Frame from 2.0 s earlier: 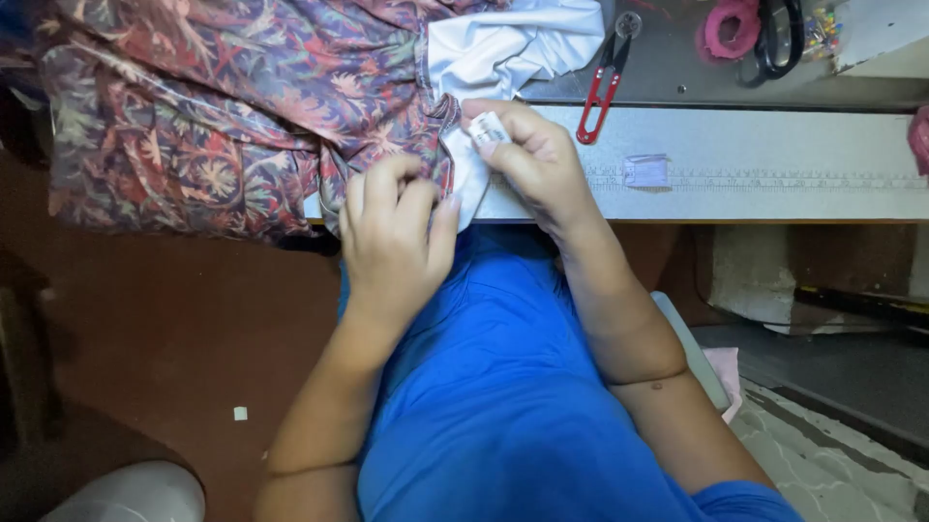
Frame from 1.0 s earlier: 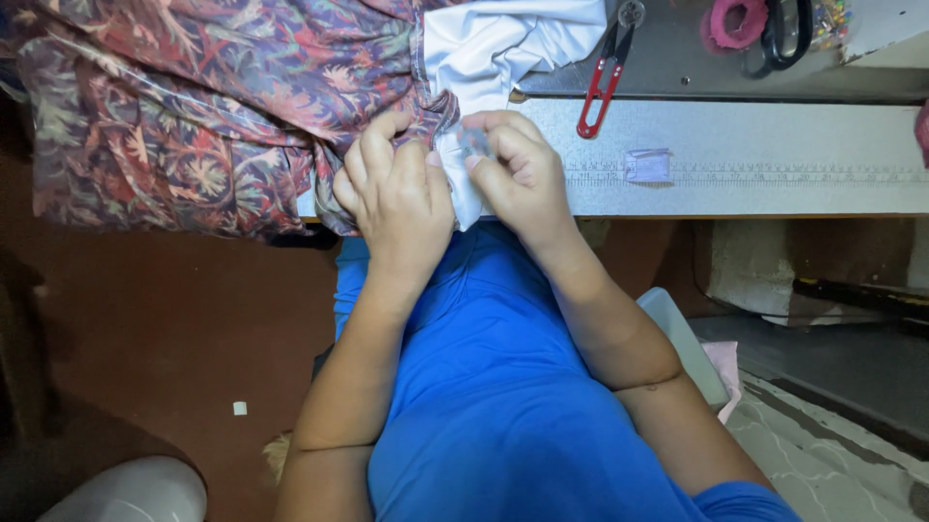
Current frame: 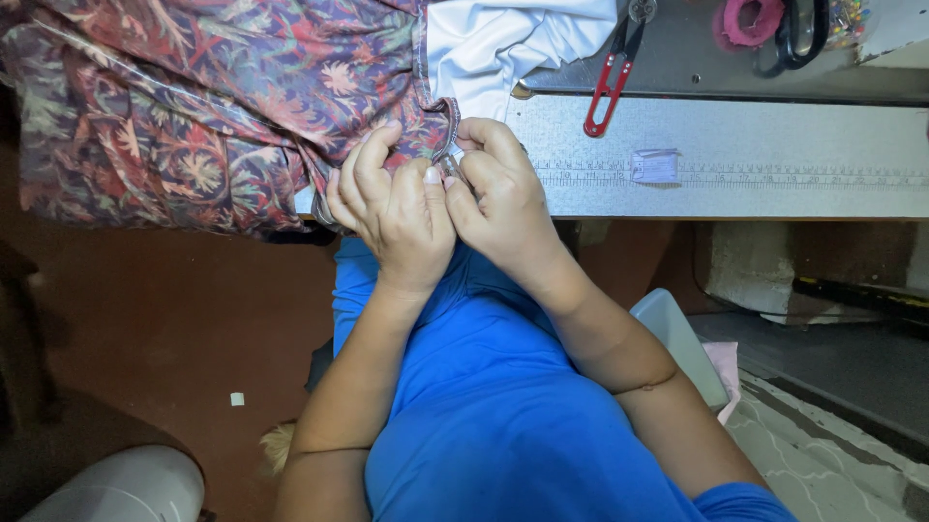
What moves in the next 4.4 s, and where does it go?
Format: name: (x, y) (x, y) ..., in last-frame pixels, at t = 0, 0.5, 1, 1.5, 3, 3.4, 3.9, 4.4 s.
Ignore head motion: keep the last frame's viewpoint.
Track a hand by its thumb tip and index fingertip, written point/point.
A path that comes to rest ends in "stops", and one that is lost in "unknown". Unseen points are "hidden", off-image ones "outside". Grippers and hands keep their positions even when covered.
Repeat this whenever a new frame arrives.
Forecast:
metal razor blade: (449, 168) (448, 169) (449, 170) (448, 173) (446, 186) (440, 189) (450, 194) (475, 190)
left hand: (431, 168)/(428, 173) (430, 171)/(430, 175) (431, 172)/(431, 179) (416, 177)/(419, 181) (422, 189)/(416, 194) (423, 190)/(417, 195) (404, 202)/(398, 209) (451, 193)/(424, 212)
right hand: (452, 172)/(467, 187) (450, 175)/(470, 191) (449, 176)/(467, 193) (450, 181)/(470, 193) (449, 193)/(464, 205) (444, 193)/(459, 205) (452, 199)/(469, 213) (471, 201)/(467, 210)

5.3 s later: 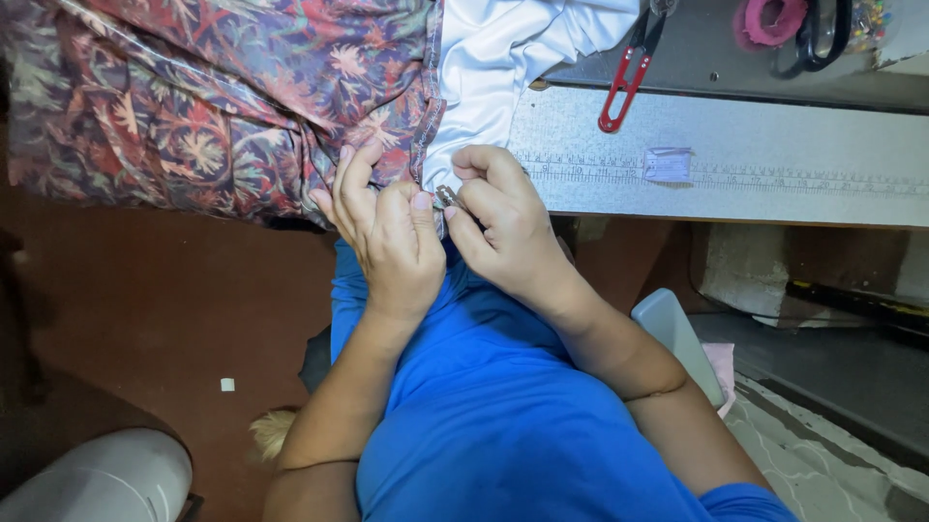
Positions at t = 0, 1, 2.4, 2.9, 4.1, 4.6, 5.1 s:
metal razor blade: (447, 199) (453, 200) (441, 213) (439, 217) stops
left hand: (420, 198)/(422, 203) (396, 192)/(395, 206) (419, 210)/(417, 220) (417, 214)/(415, 223) (407, 224)/(405, 231) (409, 224)/(405, 231) (397, 229)/(394, 236)
right hand: (456, 202)/(469, 215) (454, 208)/(471, 222) (444, 216)/(459, 225) (439, 219)/(456, 228) (443, 223)/(462, 232) stops

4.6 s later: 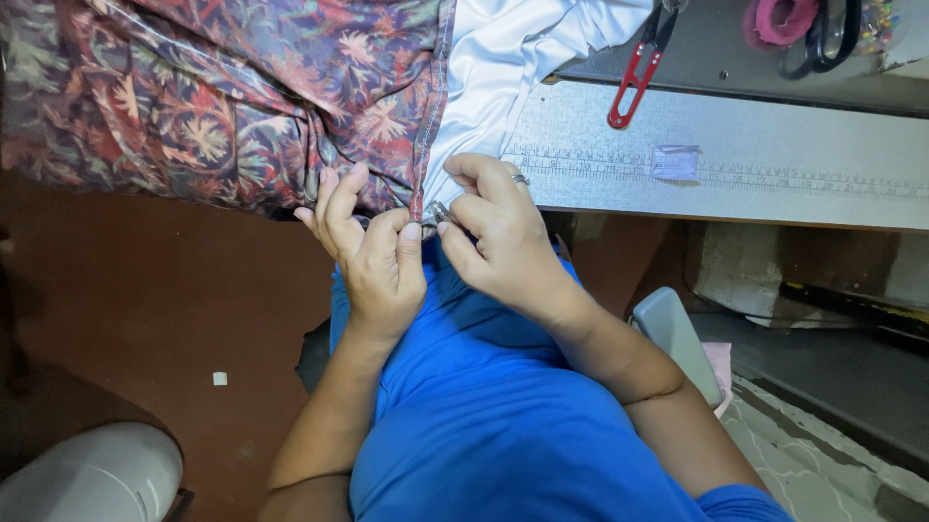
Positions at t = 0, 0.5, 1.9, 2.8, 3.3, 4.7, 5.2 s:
floral garment with white lining: (298, 99) (295, 95) (322, 27) (450, 187) (476, 198) (474, 166) (471, 163)
metal razor blade: (440, 213) (441, 215) (649, 163) stops
left hand: (414, 219)/(410, 226) (402, 224)/(398, 231) (402, 233)/(371, 127) (404, 384)/(427, 303) (432, 278)/(443, 266) (487, 82)/outside (519, 296)/(517, 236)
right hand: (442, 218)/(464, 228) (443, 221)/(467, 234) (621, 147)/(635, 126) (485, 68)/outside (421, 2)/outside (502, 310)/(487, 281) (604, 208)/(615, 178)

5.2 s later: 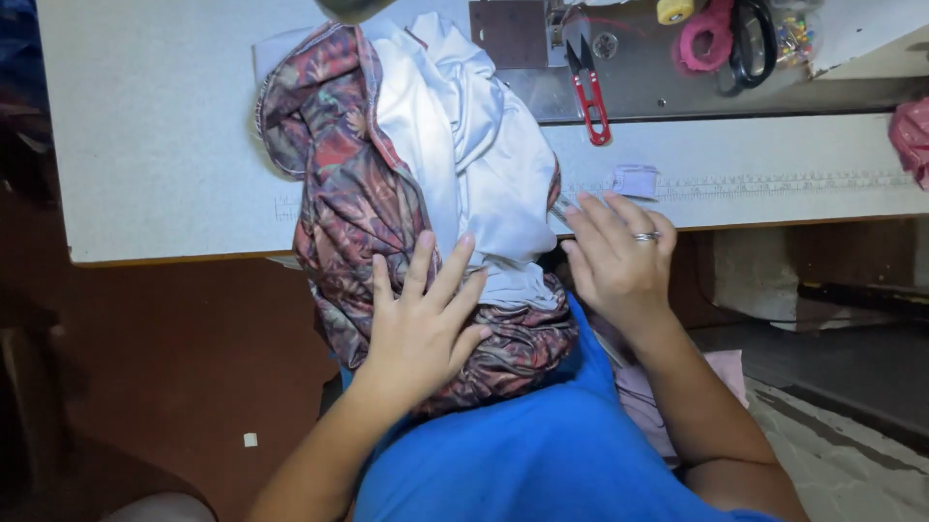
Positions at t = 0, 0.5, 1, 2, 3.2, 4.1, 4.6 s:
floral garment with white lining: (424, 218) (407, 218) (407, 234) (396, 233) (389, 222) (385, 225) (384, 232)
metal razor blade: (563, 209) (585, 229) (447, 170) (442, 182) (383, 210) (397, 216) (403, 262)
left hand: (493, 328)/(484, 274) (486, 359)/(485, 325) (405, 261)/(391, 274) (398, 197)/(389, 220) (367, 217)/(373, 221) (370, 231)/(379, 238) (401, 254)/(395, 263)
right hand: (562, 239)/(567, 212) (584, 235)/(606, 216) (454, 170)/(459, 175) (456, 182)/(455, 180) (404, 211)/(420, 220) (421, 216)/(439, 229) (430, 261)/(450, 272)

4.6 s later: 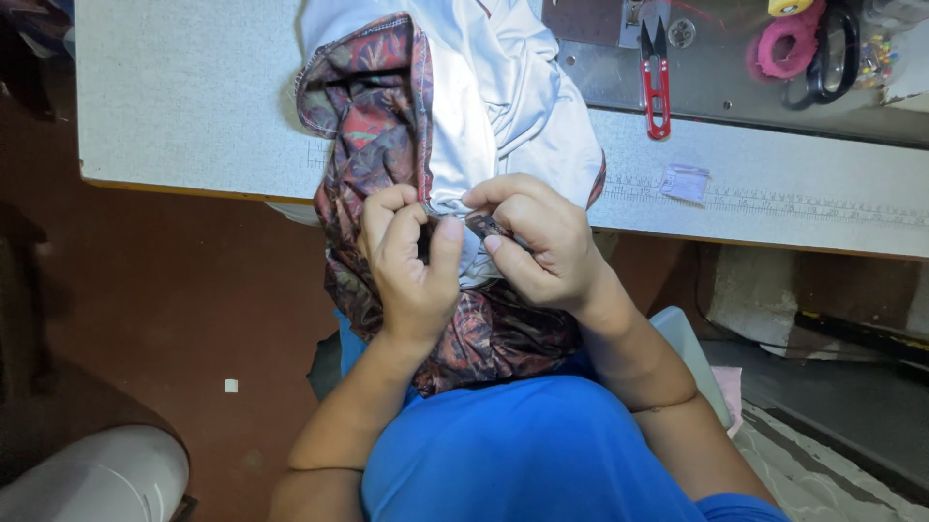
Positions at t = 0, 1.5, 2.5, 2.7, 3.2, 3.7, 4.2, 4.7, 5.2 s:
floral garment with white lining: (450, 191) (462, 205) (463, 208) (466, 211) (463, 204) (459, 195) (459, 196) (459, 196) (459, 205)
metal razor blade: (482, 226) (528, 179) (534, 155) (544, 166) (518, 189) (514, 185) (520, 186) (512, 186) (509, 188)
left hand: (450, 220)/(438, 228) (467, 192)/(463, 203) (473, 190)/(469, 204) (475, 187)/(471, 195) (476, 203)/(471, 198) (478, 202)/(471, 199) (470, 199)/(470, 190) (473, 202)/(470, 195) (449, 188)/(447, 183)
right hand: (484, 231)/(501, 245) (534, 188)/(556, 209) (530, 177)/(547, 191) (547, 173)/(566, 194) (526, 195)/(541, 216) (522, 186)/(531, 204) (526, 189)/(544, 212) (524, 181)/(534, 204) (508, 208)/(528, 215)

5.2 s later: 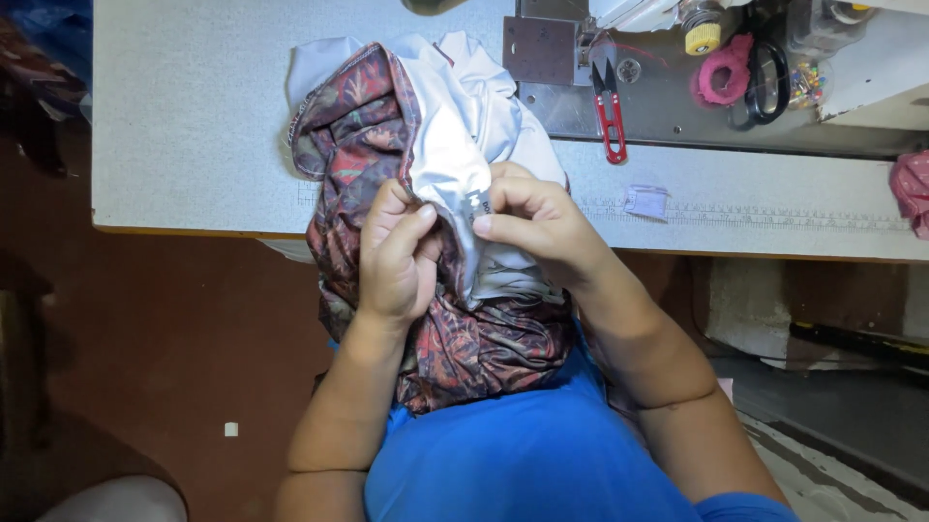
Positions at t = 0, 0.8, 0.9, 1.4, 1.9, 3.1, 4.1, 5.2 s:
metal razor blade: (479, 207) (473, 185) (486, 183) (482, 203) (458, 219) (453, 227) (460, 232) (447, 237)
left hand: (426, 210)/(424, 206) (446, 254)/(419, 211) (439, 257)/(423, 230) (442, 215)/(434, 238) (427, 228)/(429, 233) (418, 229)/(425, 241) (403, 235)/(407, 250) (432, 241)/(423, 251)
right hand: (479, 225)/(499, 231) (474, 196)/(488, 209) (486, 199)/(493, 210) (476, 215)/(469, 219) (460, 221)/(475, 230) (457, 228)/(476, 235) (462, 240)/(478, 241) (452, 239)/(466, 246)

